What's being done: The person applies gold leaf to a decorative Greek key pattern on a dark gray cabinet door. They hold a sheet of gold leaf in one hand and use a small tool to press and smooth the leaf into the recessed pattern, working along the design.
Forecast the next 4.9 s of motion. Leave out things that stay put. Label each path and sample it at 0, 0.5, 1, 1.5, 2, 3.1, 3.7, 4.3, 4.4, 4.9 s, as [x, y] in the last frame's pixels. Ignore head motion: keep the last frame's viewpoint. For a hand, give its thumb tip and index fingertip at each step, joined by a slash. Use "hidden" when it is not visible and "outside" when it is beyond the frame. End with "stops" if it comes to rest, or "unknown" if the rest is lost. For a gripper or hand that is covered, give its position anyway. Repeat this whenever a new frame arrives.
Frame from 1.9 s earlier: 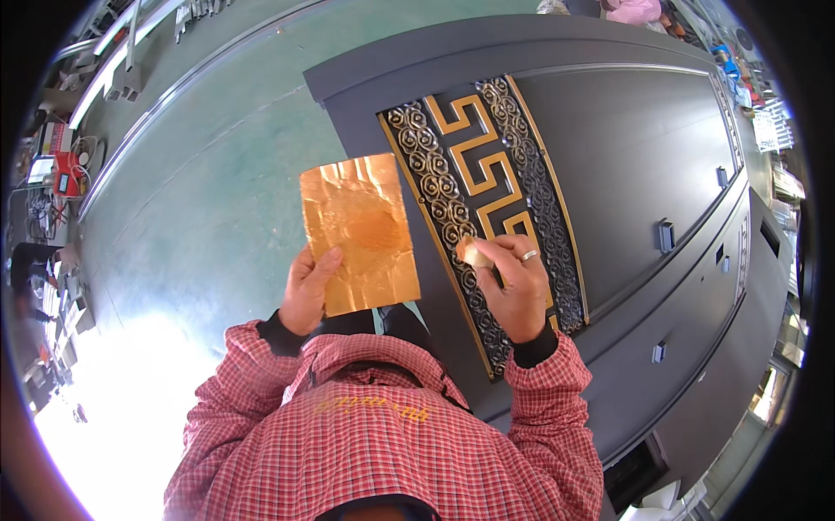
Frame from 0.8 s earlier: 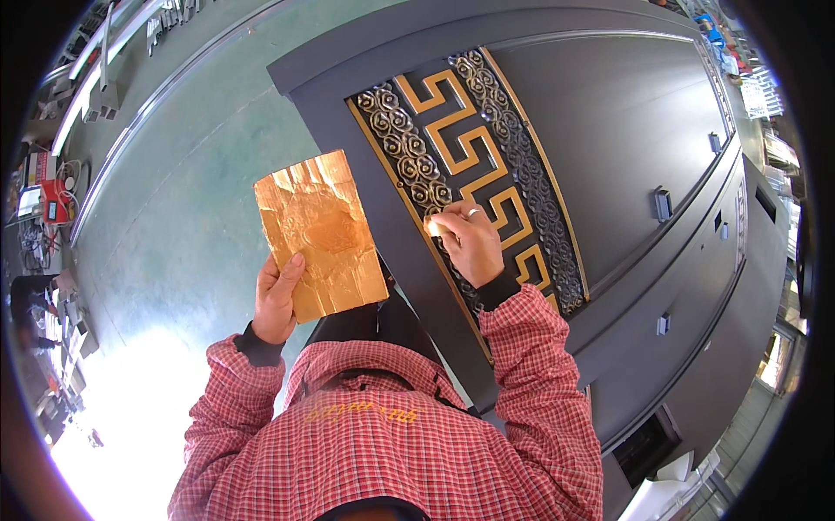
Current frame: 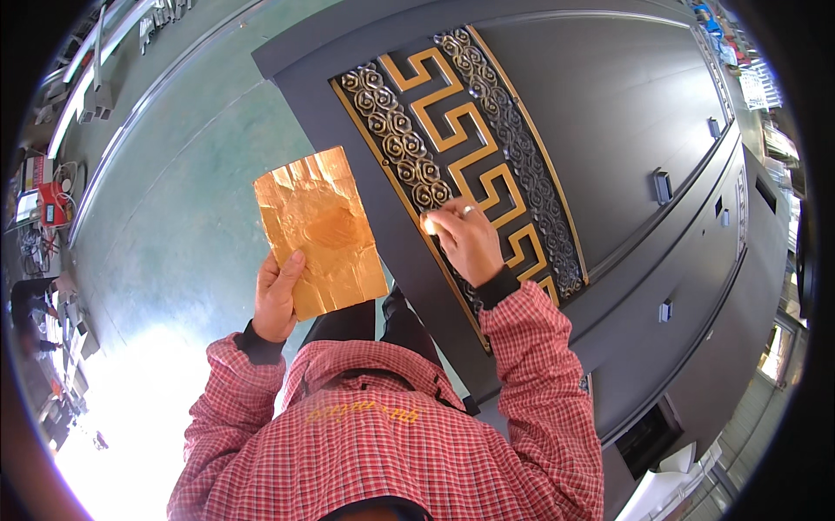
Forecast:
gold-coated rectangular sheet: [321, 233] [324, 256] [331, 264] [347, 277] [363, 290] [363, 304] [360, 320] [364, 322] stops
small sponge dauber: [428, 223] [462, 285] [452, 275] [453, 269] [489, 314] [485, 301] [467, 299] [471, 310] [477, 321] [480, 320]
left hand: [294, 254]/[306, 235] [299, 280]/[309, 260] [306, 288]/[316, 267] unknown
right hand: [441, 227]/[436, 221] [470, 282]/[464, 280] [460, 275]/[458, 277] [465, 273]/[461, 272] [500, 317]/[493, 311] [496, 303]/[491, 298] [474, 298]/[471, 299] [480, 310]/[478, 313] [484, 321]/[482, 324] [489, 322]/[485, 321]

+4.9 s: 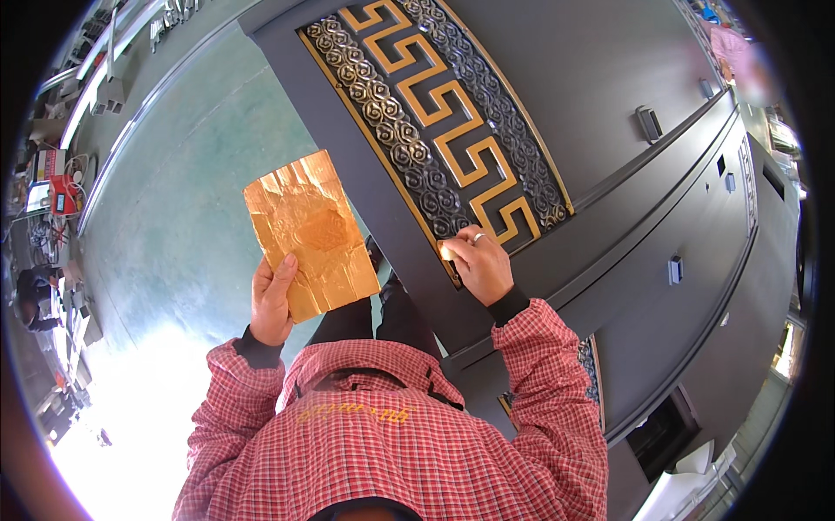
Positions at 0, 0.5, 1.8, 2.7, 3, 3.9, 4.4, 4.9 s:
gold-coated rectangular sheet: [312, 236] [317, 240] [294, 197] [289, 36] [334, 2] [435, 10] [455, 25] [475, 45]
small sponge dauber: [446, 250] [443, 243] [488, 254] [459, 221] [512, 218] [545, 215] [537, 141] [509, 68]
left hand: [287, 258]/[297, 239] [291, 262]/[302, 243] [266, 217]/[280, 199] [259, 41]/[277, 37] outside/[323, 0] outside/[426, 4] [433, 12]/[446, 20] [456, 33]/[467, 43]
right hand: [457, 253]/[451, 250] [453, 246]/[448, 244] [485, 264]/[495, 249] [459, 228]/[474, 224] [505, 217]/[517, 225] [540, 211]/[549, 218] [527, 144]/[545, 144] [500, 78]/[519, 64]

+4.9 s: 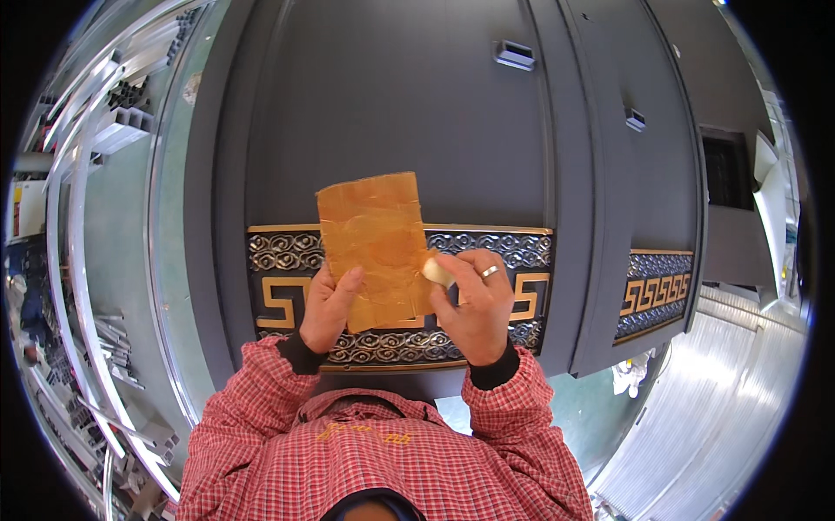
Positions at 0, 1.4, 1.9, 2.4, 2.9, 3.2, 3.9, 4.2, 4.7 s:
gold-coated rectangular sheet: [374, 250] [323, 238] [309, 240] [301, 244] [290, 246] [289, 246] [286, 254] [278, 244] [264, 229]
small sponge dauber: [434, 268] [500, 234] [513, 235] [529, 238] [501, 235] [406, 240] [321, 274] [440, 259] [435, 241]
left hand: [356, 269]/[365, 250] [300, 260]/[311, 245] [287, 263]/[297, 245] [277, 267]/[287, 249] [268, 269]/[276, 250] [268, 269]/[276, 251] [266, 271]/[280, 253] [252, 261]/[266, 244] [240, 246]/[252, 230]
right hand: [439, 281]/[439, 260] [491, 239]/[500, 230] [506, 233]/[515, 233] [521, 235]/[530, 231] [490, 234]/[498, 230] [413, 245]/[421, 232] [335, 288]/[329, 271] [440, 270]/[450, 256] [435, 242]/[447, 235]

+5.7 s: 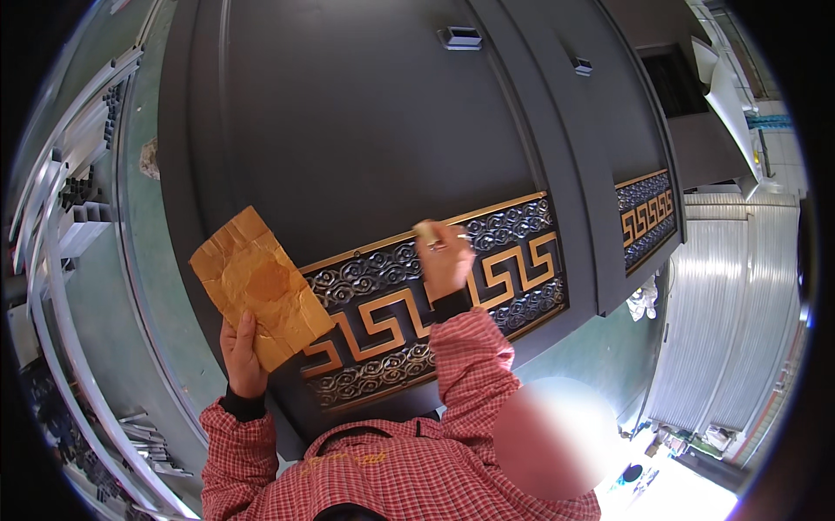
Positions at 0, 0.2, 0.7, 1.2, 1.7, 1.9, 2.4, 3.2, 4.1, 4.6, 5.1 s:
gold-coated rectangular sheet: [261, 288] [255, 289] [231, 295] [215, 299] [222, 293] [225, 293] [220, 295] [197, 331] [237, 360] [258, 386] [250, 390]
small sponge dauber: [425, 232] [364, 261] [345, 269] [323, 279] [510, 210] [411, 235] [440, 229] [314, 287] [387, 255] [356, 277] [378, 272]
left hand: [244, 315]/[248, 292] [238, 317]/[243, 295] [215, 324]/[223, 304] [201, 330]/[205, 310] [208, 323]/[211, 302] [210, 323]/[213, 303] [211, 327]/[216, 306] [189, 361]/[190, 341] [235, 391]/[230, 368] [260, 415]/[253, 392] [255, 419]/[248, 398]
right hand: [422, 235]/[427, 225] [372, 259]/[378, 247] [353, 272]/[358, 255] [332, 281]/[334, 265] [500, 206]/[510, 205] [414, 238]/[421, 228] [431, 233]/[440, 224] [324, 294]/[318, 278] [400, 256]/[390, 247] [371, 272]/[362, 270] [393, 270]/[382, 266]

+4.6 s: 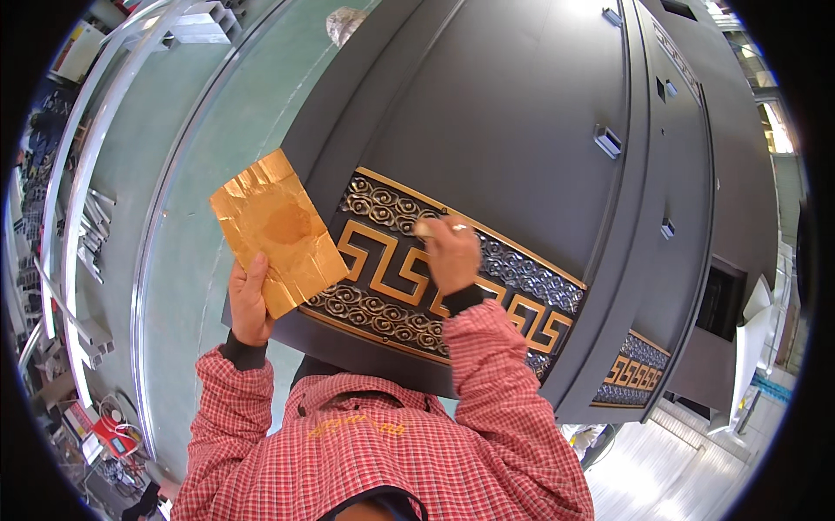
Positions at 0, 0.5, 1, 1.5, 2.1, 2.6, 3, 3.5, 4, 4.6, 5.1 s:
gold-coated rectangular sheet: [278, 233] [268, 230] [282, 228] [361, 247] [397, 261] [339, 243] [342, 237] [337, 234] [338, 233] [348, 237] [356, 240]
small sponge dauber: [423, 228] [437, 241] [440, 244] [490, 250] [473, 268] [461, 253] [457, 243] [456, 236] [456, 253] [494, 270] [524, 270]
left hand: [256, 255]/[267, 236] [246, 256]/[256, 236] [257, 248]/[269, 229] [337, 265]/[348, 246] [374, 278]/[379, 259] [320, 262]/[326, 242] [319, 256]/[326, 237] stops
right hand: [436, 235]/[432, 226] [448, 249]/[444, 238] [453, 252]/[449, 241] [491, 264]/[502, 246] [483, 279]/[484, 266] [470, 260]/[472, 251] [465, 251]/[469, 240] [464, 245]/[469, 234] [467, 261]/[468, 253] [504, 275]/[500, 268] [524, 276]/[528, 268]

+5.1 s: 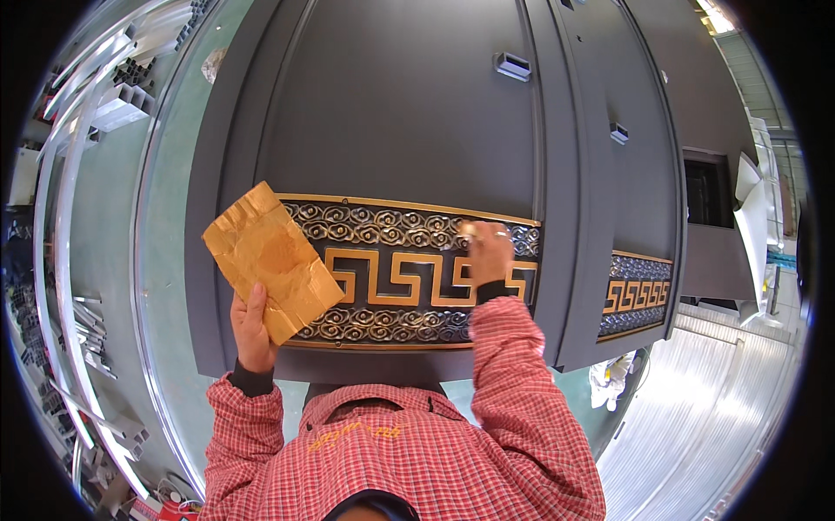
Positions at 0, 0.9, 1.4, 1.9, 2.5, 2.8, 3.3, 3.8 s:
gold-coated rectangular sheet: [271, 262] [318, 259] [400, 256] [414, 253] [385, 248] [386, 247] [386, 244] [377, 244]
small sponge dauber: [467, 231] [453, 244] [471, 245] [503, 244] [469, 232] [470, 230] [484, 236] [470, 247]
left hand: [256, 286]/[261, 266] [302, 284]/[308, 265] [382, 277]/[385, 258] [397, 275]/[398, 257] [369, 268]/[373, 251] [369, 267]/[372, 251] [369, 266]/[372, 248] [358, 265]/[364, 249]
right hand: [469, 236]/[471, 227] [464, 246]/[458, 239] [480, 255]/[487, 235] [508, 253]/[509, 239] [479, 238]/[479, 229] [478, 235]/[481, 226] [495, 243]/[495, 232] [484, 250]/[478, 242]

